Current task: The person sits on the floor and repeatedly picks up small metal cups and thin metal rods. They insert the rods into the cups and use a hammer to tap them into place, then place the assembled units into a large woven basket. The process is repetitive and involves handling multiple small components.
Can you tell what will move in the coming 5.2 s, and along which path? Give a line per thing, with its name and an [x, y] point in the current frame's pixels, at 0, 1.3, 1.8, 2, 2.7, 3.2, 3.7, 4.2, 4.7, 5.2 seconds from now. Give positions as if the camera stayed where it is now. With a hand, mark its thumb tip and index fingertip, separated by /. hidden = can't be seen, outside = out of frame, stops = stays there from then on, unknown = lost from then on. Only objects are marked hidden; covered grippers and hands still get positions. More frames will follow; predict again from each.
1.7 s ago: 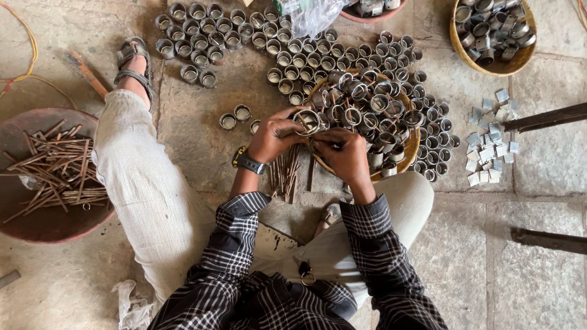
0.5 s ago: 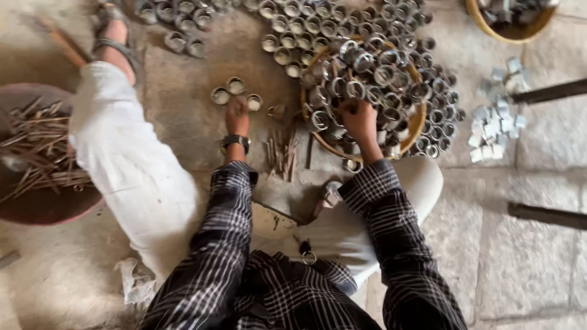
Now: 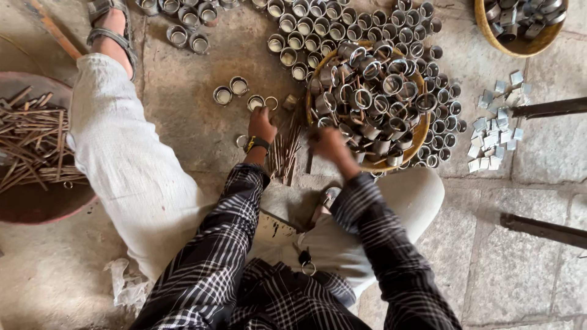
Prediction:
small metal cup: [290, 102] [260, 69] [278, 99] [286, 105] [288, 102] [308, 112] [311, 113] [332, 127] [427, 114] [421, 121]
thin metal rod: hidden hidden [295, 64] [293, 99] [303, 130] [315, 126] [315, 122] [331, 117] hidden hidden
left hand: [272, 119]/[269, 109] [269, 81]/[251, 55] [276, 107]/[262, 78] [288, 119]/[286, 106] [292, 118]/[286, 110] [308, 128]/[305, 117] [311, 128]/[310, 117] [326, 142]/[336, 129] [294, 113]/[279, 76] [242, 97]/[232, 89]
right hand: [312, 145]/[313, 138] [274, 110]/[279, 112] [294, 75]/[300, 67] [296, 107]/[296, 93] [309, 139]/[307, 135] [316, 148]/[319, 127] [322, 140]/[324, 131] [342, 134]/[340, 129] [427, 116]/[435, 124] [418, 120]/[430, 128]

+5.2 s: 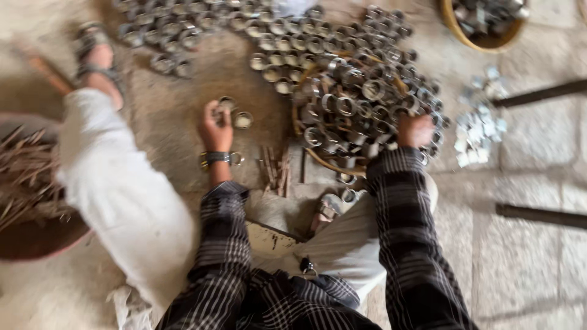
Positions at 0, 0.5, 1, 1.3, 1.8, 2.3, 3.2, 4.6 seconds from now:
small metal cup: [242, 120] [235, 128] [243, 121] [243, 113] [290, 125] [289, 124] [271, 112] [298, 123]
thin metal rod: hidden hidden hidden [260, 152] [313, 97] [319, 101] [289, 145] [287, 110]
left hand: [227, 109]/[217, 102] [235, 139]/[232, 128] [241, 123]/[236, 120] [232, 114]/[235, 109] [299, 139]/[289, 123] [284, 135]/[282, 123] [279, 129]/[271, 116] [292, 141]/[295, 132]
right hand: [401, 113]/[414, 119] [270, 169]/[272, 168] [260, 173]/[271, 167] [258, 161]/[270, 160] [307, 116]/[301, 110] [321, 121]/[317, 117] [303, 161]/[302, 152] [309, 146]/[313, 128]

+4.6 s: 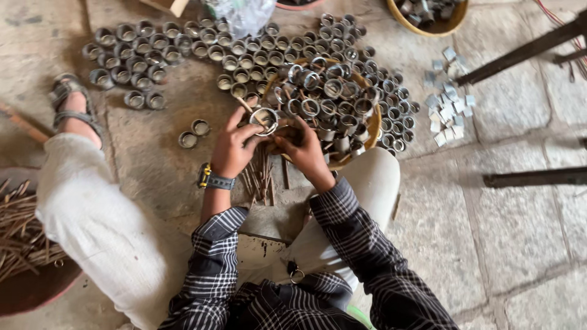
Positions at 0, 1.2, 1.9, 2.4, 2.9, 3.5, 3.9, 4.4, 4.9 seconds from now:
small metal cup: [263, 121] [378, 129] hidden hidden hidden hidden hidden hidden hidden
small metal cup: [187, 139] [187, 139] [187, 139] [177, 158] [214, 137] [195, 127] [198, 127] [203, 121] [219, 123]
thin metal rod: hidden hidden hidden hidden hidden hidden [259, 166] [238, 142] [242, 144]
left hand: [261, 139]/[262, 129] [252, 133]/[229, 97] [211, 153]/[193, 146] [184, 159]/[178, 154] [212, 138]/[214, 139] [200, 131]/[197, 131] [211, 132]/[200, 129] [215, 131]/[204, 126] [234, 133]/[222, 126]
right hand: [277, 139]/[278, 123] [383, 134]/[389, 134] [312, 128]/[307, 125] [256, 193]/[252, 191] [253, 192]/[249, 188] [246, 197]/[258, 185] [256, 188]/[264, 184] [260, 159]/[260, 154] [254, 157]/[256, 151]

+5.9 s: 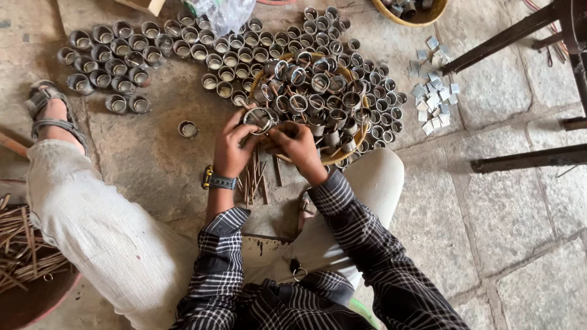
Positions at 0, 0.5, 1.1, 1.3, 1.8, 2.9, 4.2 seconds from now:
small metal cup: [258, 121] [286, 131] [377, 111] [372, 119] hidden hidden hidden
small metal cup: [187, 129] [187, 129] [187, 129] [187, 129] [187, 129] [212, 129] [221, 128]
thin metal rod: [253, 115] [282, 124] hidden hidden hidden hidden hidden
left hand: [261, 134]/[257, 128] [280, 145]/[282, 137] [252, 125]/[226, 97] [233, 120]/[209, 98] [194, 143]/[185, 145] [211, 134]/[209, 135] [224, 134]/[221, 130]
right hand: [273, 130]/[270, 131] [293, 130]/[295, 130] [377, 117]/[383, 116] [372, 118]/[383, 125] [353, 105]/[362, 106] [242, 196]/[254, 192] [263, 164]/[259, 160]

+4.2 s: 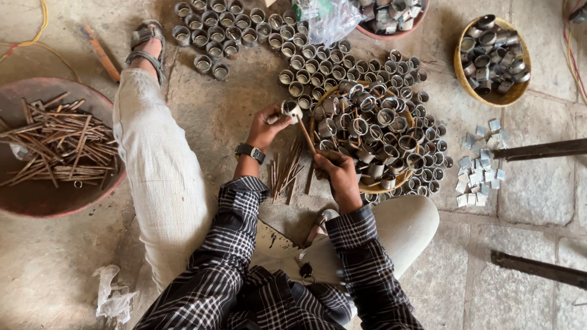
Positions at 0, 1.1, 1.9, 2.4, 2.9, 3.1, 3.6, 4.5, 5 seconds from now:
small metal cup: [291, 112] [310, 116] [320, 158] [371, 182] [371, 181] [373, 180] hidden hidden hidden
small metal cup: [286, 77] [286, 77] [286, 77] [286, 77] [286, 77] [286, 77] [286, 77] [262, 86] [279, 91]
thin metal rod: [306, 136] [318, 138] [325, 147] hidden hidden hidden hidden hidden hidden
left hand: [289, 118]/[288, 113] [310, 131]/[308, 121] [319, 172]/[325, 155] [313, 141]/[311, 105] [277, 119]/[269, 113] [267, 130]/[260, 130] [277, 126]/[275, 108] [263, 94]/[262, 86] [276, 97]/[274, 91]
right hand: [318, 156]/[315, 152] [322, 150]/[320, 145] [331, 162]/[325, 160] [368, 184]/[367, 186] [360, 182]/[361, 179] [296, 186]/[296, 186] [277, 181]/[287, 187] [278, 181]/[285, 180] [292, 141]/[294, 137]

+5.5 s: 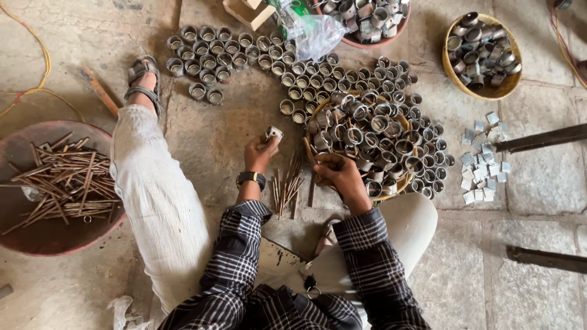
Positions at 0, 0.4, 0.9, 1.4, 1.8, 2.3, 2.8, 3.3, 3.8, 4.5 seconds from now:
small metal cup: [273, 136] [285, 127] [286, 129] [304, 140] [308, 139] [318, 142] [325, 144] [401, 133] [398, 138] hidden
small metal cup: [286, 107] [286, 107] [286, 107] [286, 107] [286, 107] [286, 107] [286, 107] [286, 107] [286, 107] [275, 112]
thin metal rod: [309, 153] [302, 155] [306, 151] [311, 154] [314, 152] [318, 148] [317, 135] hidden hidden hidden
left hand: [277, 137]/[273, 135] [292, 143]/[280, 128] [293, 144]/[281, 130] [304, 154]/[301, 141] [306, 155]/[303, 143] [309, 157]/[310, 146] [309, 157]/[317, 148] [300, 142]/[289, 112] [281, 144]/[274, 131] [274, 112]/[270, 109]
right hand: [317, 168]/[316, 159] [314, 175]/[309, 163] [314, 173]/[313, 157] [318, 166]/[318, 157] [321, 164]/[322, 155] [322, 158]/[325, 154] [331, 150]/[330, 151] [392, 139]/[394, 136] [398, 137]/[404, 136] [275, 203]/[274, 201]

